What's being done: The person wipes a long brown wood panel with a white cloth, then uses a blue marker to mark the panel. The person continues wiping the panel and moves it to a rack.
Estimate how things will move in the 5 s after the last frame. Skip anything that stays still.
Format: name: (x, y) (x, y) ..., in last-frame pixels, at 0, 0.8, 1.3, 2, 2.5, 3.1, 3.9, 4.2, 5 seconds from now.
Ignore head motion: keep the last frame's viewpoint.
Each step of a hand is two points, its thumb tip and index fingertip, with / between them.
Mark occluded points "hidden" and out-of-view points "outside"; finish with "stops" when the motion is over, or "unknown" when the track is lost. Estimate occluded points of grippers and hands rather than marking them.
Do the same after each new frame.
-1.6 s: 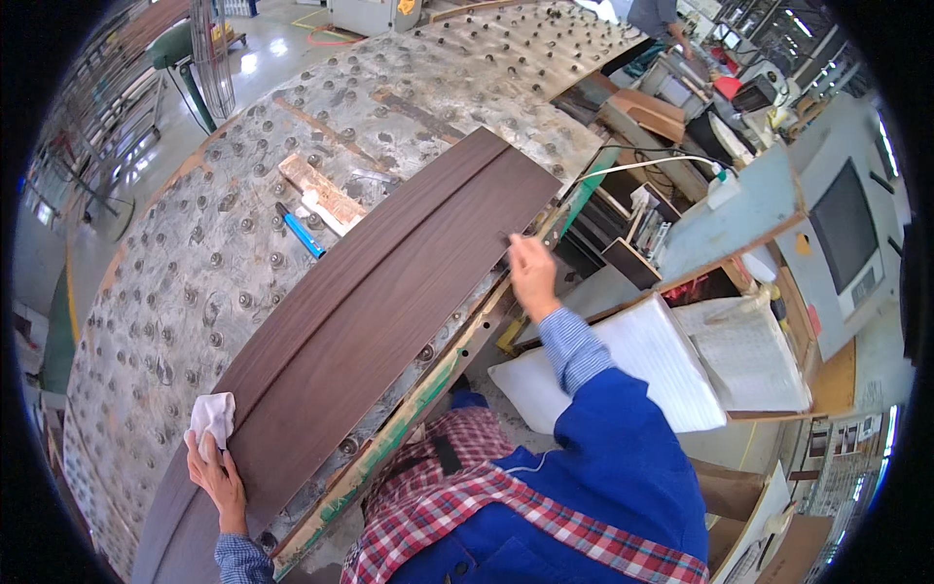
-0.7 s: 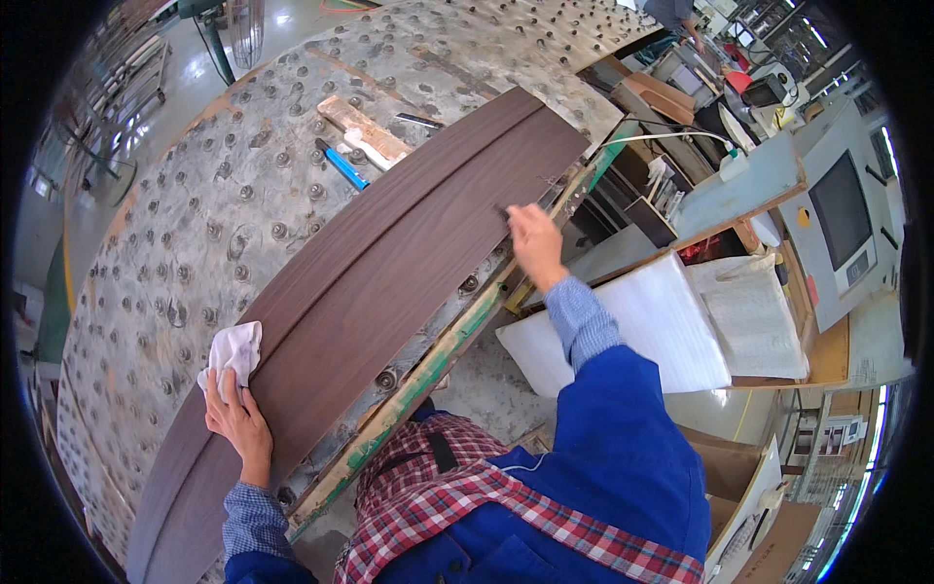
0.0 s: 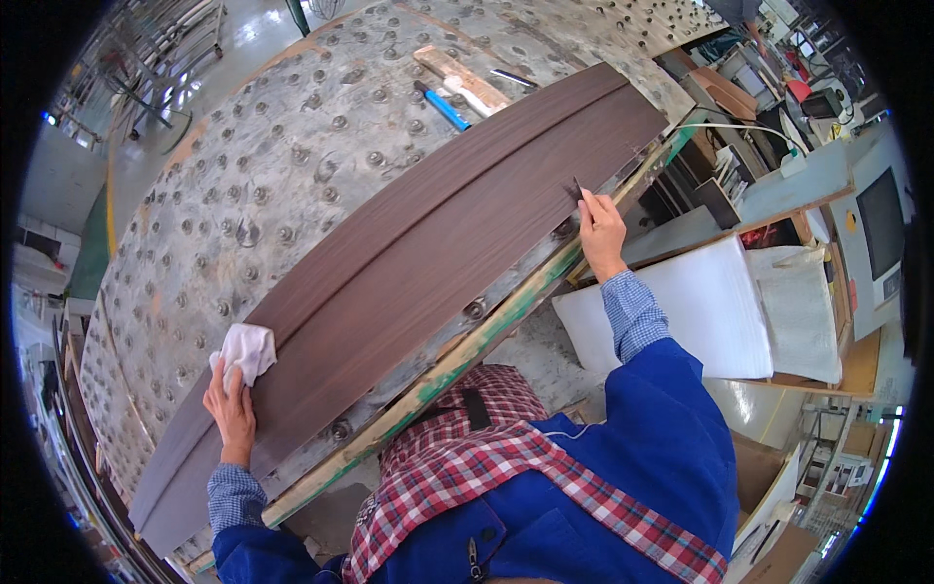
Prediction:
white cloth: (247, 352) (247, 348) (242, 352) (185, 422) (189, 423) (196, 416) (186, 432) (174, 446) (171, 446)
small metal scraper blade: (576, 188) (528, 240) (280, 452) (249, 477) (376, 365) (382, 362) (370, 362) (281, 450) (308, 420)
left hand: (240, 389)/(236, 368) (244, 386)/(236, 364) (244, 388)/(236, 369) (194, 449)/(182, 434) (197, 449)/(184, 435) (204, 444)/(191, 429) (188, 457)/(178, 444) (182, 471)/(172, 458) (180, 470)/(169, 458)
right hand: (580, 205)/(580, 195) (539, 244)/(541, 236) (312, 455)/(295, 444) (265, 489)/(253, 478) (380, 381)/(383, 369) (388, 381)/(387, 372) (379, 380)/(378, 367) (289, 459)/(285, 450) (314, 431)/(316, 424)

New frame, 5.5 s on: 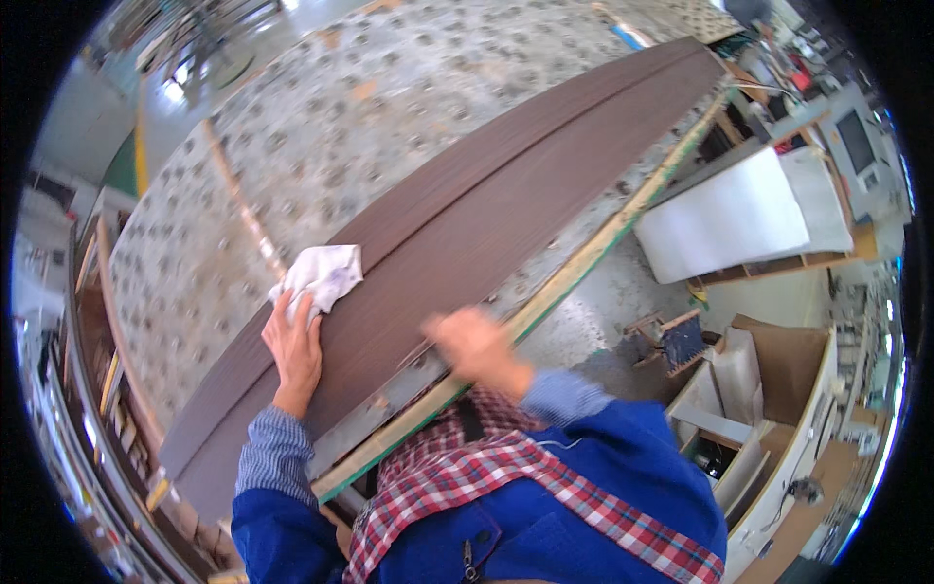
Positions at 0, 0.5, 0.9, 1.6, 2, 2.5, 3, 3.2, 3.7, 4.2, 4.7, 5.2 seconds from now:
long brown wood panel: (452, 226) (452, 226) (452, 226) (452, 226) (452, 226) (452, 226) (452, 226) (229, 436) (263, 416) stops
white cloth: (321, 276) (220, 369) (221, 366) (219, 371) (191, 426) (189, 427) (191, 433) (191, 433) (212, 415) (211, 415) (211, 418) (253, 462)
small metal scraper blade: hidden hidden hidden (261, 471) (364, 384) hidden hidden hidden hidden hidden hidden (276, 439)
left hand: (315, 321)/(307, 296) (229, 407)/(216, 388) (231, 400)/(216, 384) (230, 402)/(214, 386) (192, 453)/(183, 438) (192, 453)/(182, 438) (199, 468)/(183, 450) (199, 467)/(184, 450) (222, 447)/(209, 431) (222, 445)/(211, 430) (221, 445)/(209, 431) (268, 501)/(264, 494)
right hand: (443, 340)/(431, 329) (397, 376)/(394, 364) (365, 399)/(361, 390) (288, 477)/(274, 467) (370, 398)/(372, 385) (248, 492)/(239, 483) (268, 487)/(263, 482) (252, 509)/(240, 502) (266, 503)/(258, 495) (285, 485)/(282, 482) (258, 509)/(247, 501) (283, 454)/(283, 443)

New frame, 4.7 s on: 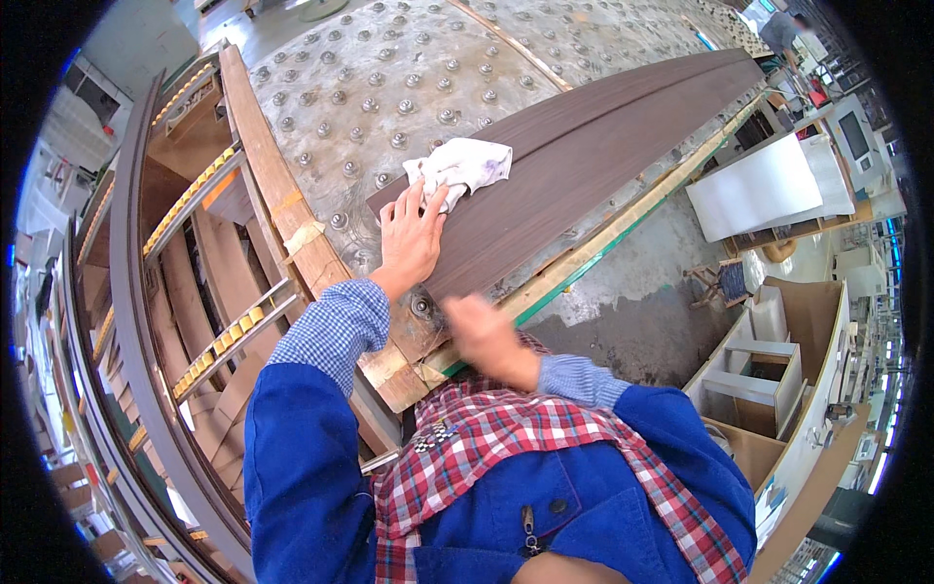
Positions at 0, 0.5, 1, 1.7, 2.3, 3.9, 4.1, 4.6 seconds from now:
long brown wood panel: (569, 153) (569, 153) (578, 138) (577, 135) (577, 139) (608, 131) (611, 135) (621, 128)
white cloth: (461, 168) (496, 232) (507, 238) (522, 219) (534, 216) (494, 269) (490, 269) (521, 152)
small metal scraper blade: hidden (579, 174) (582, 72) (315, 246) hidden (596, 78) (615, 71) (615, 71)
left hand: (440, 219)/(445, 187) (486, 301)/(496, 280) (519, 297)/(512, 269) (525, 307)/(512, 267) (530, 302)/(522, 262) (493, 320)/(484, 283) (490, 314)/(478, 279) (540, 170)/(525, 152)
right hand: (457, 323)/(446, 308) (588, 186)/(576, 186) (590, 81)/(588, 73) (346, 245)/(340, 243) (376, 219)/(371, 216) (606, 87)/(606, 85) (626, 77)/(625, 75) (627, 79)/(624, 80)

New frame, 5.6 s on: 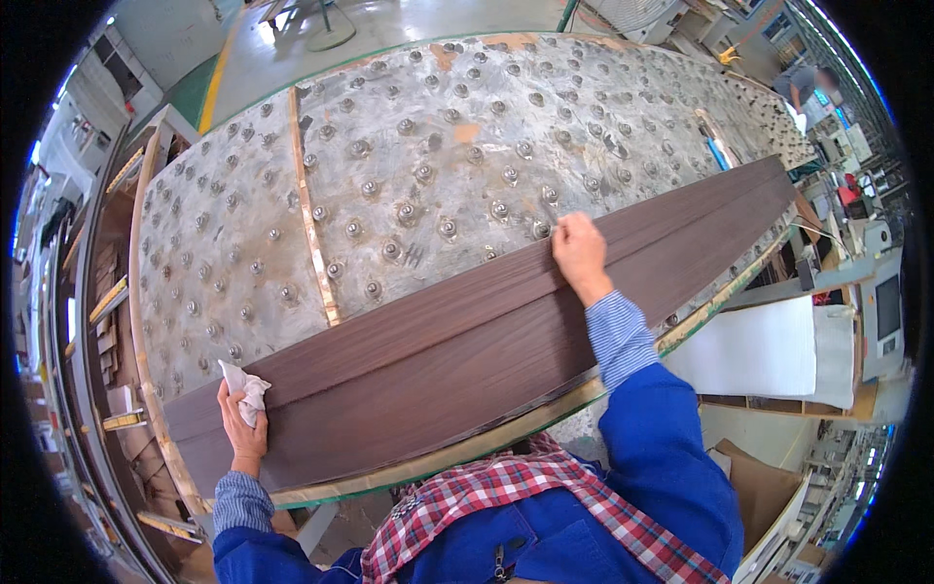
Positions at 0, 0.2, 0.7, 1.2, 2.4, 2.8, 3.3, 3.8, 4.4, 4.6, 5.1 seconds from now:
long brown wood panel: (482, 343) (504, 333) (520, 331) (531, 307) (652, 253) (639, 270) (597, 295) (647, 263) (669, 240) (657, 253) (657, 273)
white cloth: (245, 391) (241, 388) (401, 310) (391, 307) (602, 229) (554, 269) (439, 333) (582, 265) (583, 260) (577, 266) (555, 282)
small metal scraper blade: (550, 212) (618, 188) (598, 200) (453, 267) (682, 168) (573, 225) (672, 183) hidden hidden hidden (720, 178)
left hand: (257, 410)/(242, 393) (255, 405)/(240, 387) (418, 331)/(396, 311) (406, 329)/(386, 308) (629, 257)/(600, 229) (582, 294)/(548, 268) (476, 359)/(439, 337) (601, 293)/(579, 252) (600, 280)/(581, 263) (593, 286)/(577, 269) (576, 306)/(555, 287)
right hand: (559, 228)/(561, 225) (626, 200)/(626, 197) (607, 213)/(605, 212) (467, 268)/(469, 266) (692, 183)/(689, 181) (583, 236)/(586, 234) (678, 191)/(679, 191) (692, 187)/(689, 184) (629, 216)/(629, 212) (683, 183)/(682, 182) (726, 187)/(725, 188)

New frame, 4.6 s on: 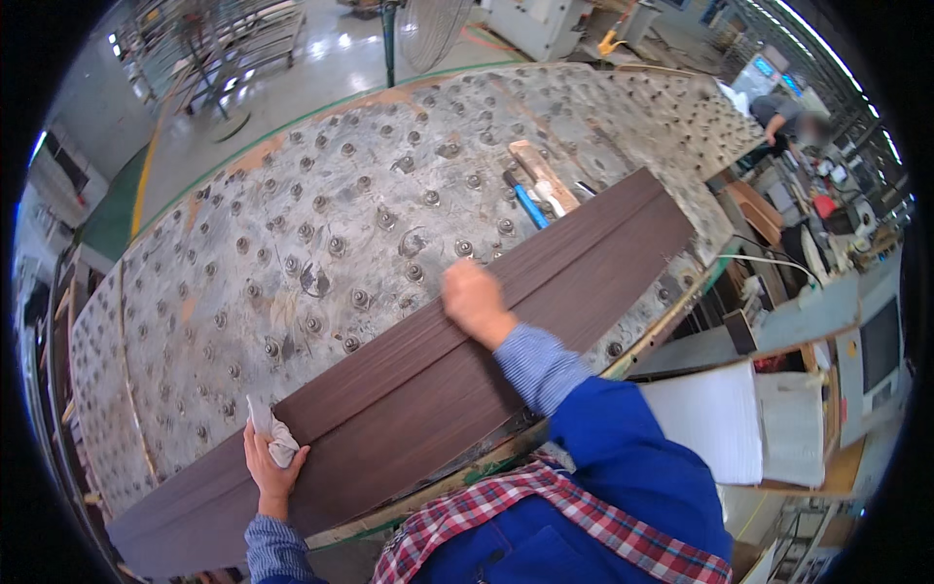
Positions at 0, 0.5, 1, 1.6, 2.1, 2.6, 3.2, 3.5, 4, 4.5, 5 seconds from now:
long brown wood panel: (423, 387) (471, 383) (496, 363) (497, 386) (556, 334) (635, 281) (634, 271) (636, 271) (632, 270) (616, 283) (616, 283)
white cloth: (274, 434) (254, 450) (375, 394) (375, 385) (341, 400) (487, 324) (489, 326) (487, 328) (485, 329) (500, 318) (648, 220)
small metal scraper blade: hidden (544, 246) (604, 215) (615, 209) (623, 204) (643, 188) hidden hidden hidden (676, 191) (630, 173)
left hand: (304, 448)/(270, 438) (290, 466)/(255, 454) (407, 402)/(373, 393) (401, 395)/(372, 389) (371, 406)/(351, 403) (514, 330)/(492, 319) (519, 331)/(502, 323) (516, 330)/(502, 322) (514, 331)/(501, 323) (533, 324)/(520, 313) (650, 248)/(643, 222)
right hand: (451, 284)/(452, 283) (553, 258)/(555, 258) (613, 227)/(612, 227) (448, 323)/(451, 321) (632, 211)/(634, 211) (648, 208)/(646, 204) (628, 225)/(628, 226) (664, 204)/(663, 205) (651, 207)/(650, 207) (673, 198)/(672, 199) (628, 184)/(628, 177)

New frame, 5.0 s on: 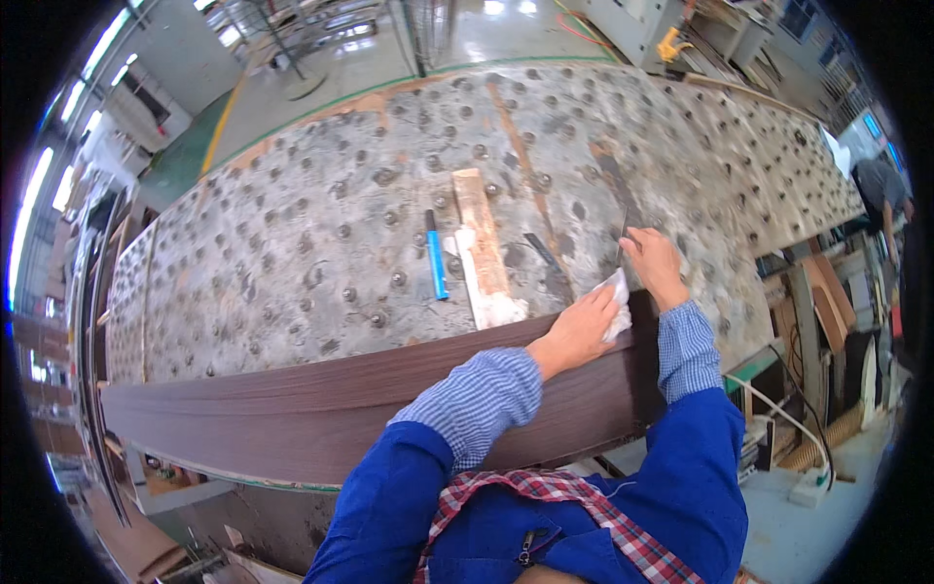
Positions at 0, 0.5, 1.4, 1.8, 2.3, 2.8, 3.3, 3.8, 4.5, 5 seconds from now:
long brown wood panel: (372, 409) (372, 409) (372, 409) (505, 409) (503, 378) (505, 370) stops
white cloth: (614, 304) (323, 269) (318, 278) stops
small metal scraper blade: (625, 226) (602, 235) stops
blue marker: (436, 260) (435, 242) (592, 472) (702, 463) (689, 452) (700, 431) (699, 432) (693, 430) (688, 431) (656, 450)
black marker cap: (430, 220) (432, 217) (495, 495) (389, 394) (400, 374) stops
left hand: (605, 342)/(607, 304) (351, 299)/(327, 267) (488, 495)/(475, 491) (403, 379)/(388, 391) (406, 355)/(392, 367) stops
right hand: (615, 242)/(622, 232) (434, 276)/(443, 262) (581, 430)/(566, 465) (713, 439)/(708, 411) (704, 433)/(673, 422) (681, 400)/(679, 404) (681, 404)/(684, 399) (672, 406)/(681, 399) (666, 408)/(675, 401) (633, 425)/(643, 417)

